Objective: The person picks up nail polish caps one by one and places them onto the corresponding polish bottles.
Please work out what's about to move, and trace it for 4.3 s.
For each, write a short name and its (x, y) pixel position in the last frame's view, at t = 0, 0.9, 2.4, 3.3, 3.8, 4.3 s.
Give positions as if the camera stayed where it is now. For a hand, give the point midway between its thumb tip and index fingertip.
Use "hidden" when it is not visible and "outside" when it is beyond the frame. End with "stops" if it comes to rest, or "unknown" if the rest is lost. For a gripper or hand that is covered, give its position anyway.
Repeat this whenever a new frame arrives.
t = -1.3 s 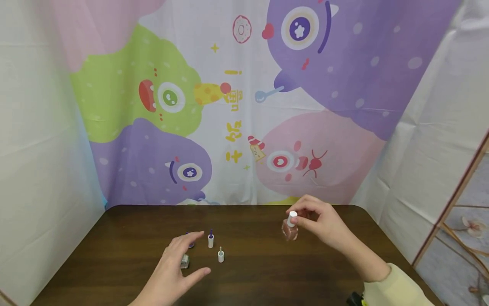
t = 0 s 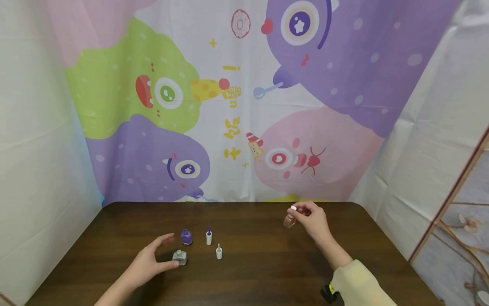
left hand: (178, 243) (184, 251) stops
right hand: (286, 206) (285, 208) (283, 210) (262, 210) (246, 220) (230, 235)

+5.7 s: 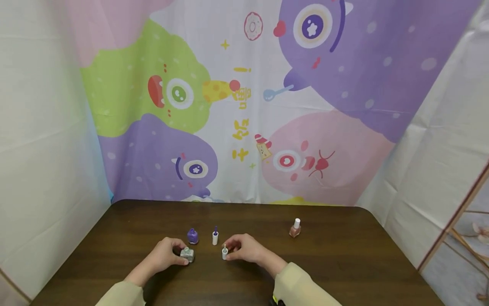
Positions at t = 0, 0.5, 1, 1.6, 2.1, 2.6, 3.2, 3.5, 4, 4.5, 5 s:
silver-green nail polish bottle: (187, 255) (188, 255) (188, 254) (188, 252) (189, 246) (192, 240) (198, 236) (206, 235) (223, 239) (237, 243) (246, 251)
white cap with pale polish brush: (225, 253) (227, 252) (232, 253) (246, 248) (259, 243) (271, 241) (284, 228) (289, 227) (289, 228) (285, 223) (281, 227)
left hand: (189, 253) (189, 253) (189, 253) (191, 249) (193, 244) (195, 238) (201, 234) (209, 234) (224, 237) (239, 241) (247, 248)
right hand: (224, 247) (224, 248) (230, 250) (244, 244) (256, 240) (267, 238) (278, 227) stops

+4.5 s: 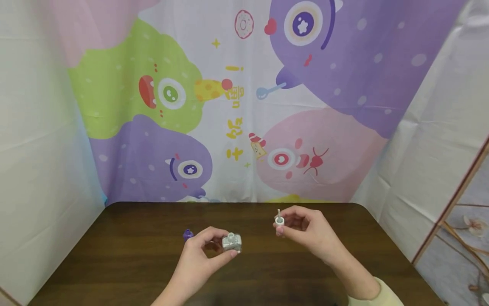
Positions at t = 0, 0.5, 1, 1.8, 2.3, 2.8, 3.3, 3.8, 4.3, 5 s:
silver-green nail polish bottle: (231, 243) (241, 251) (242, 256) (241, 259) (241, 260) (242, 261) (244, 263) (245, 264) (246, 265) (250, 263)
white cap with pale polish brush: (280, 222) (275, 226) (273, 238) (272, 248) (272, 249) (270, 250) (269, 253) (266, 253) (263, 255) (262, 251)
left hand: (233, 241) (242, 248) (242, 252) (243, 255) (243, 256) (245, 257) (246, 259) (247, 259) stops
right hand: (273, 222) (273, 225) (270, 235) (267, 243) (266, 245) (264, 246) (262, 249) (260, 250) (257, 252) (255, 247)

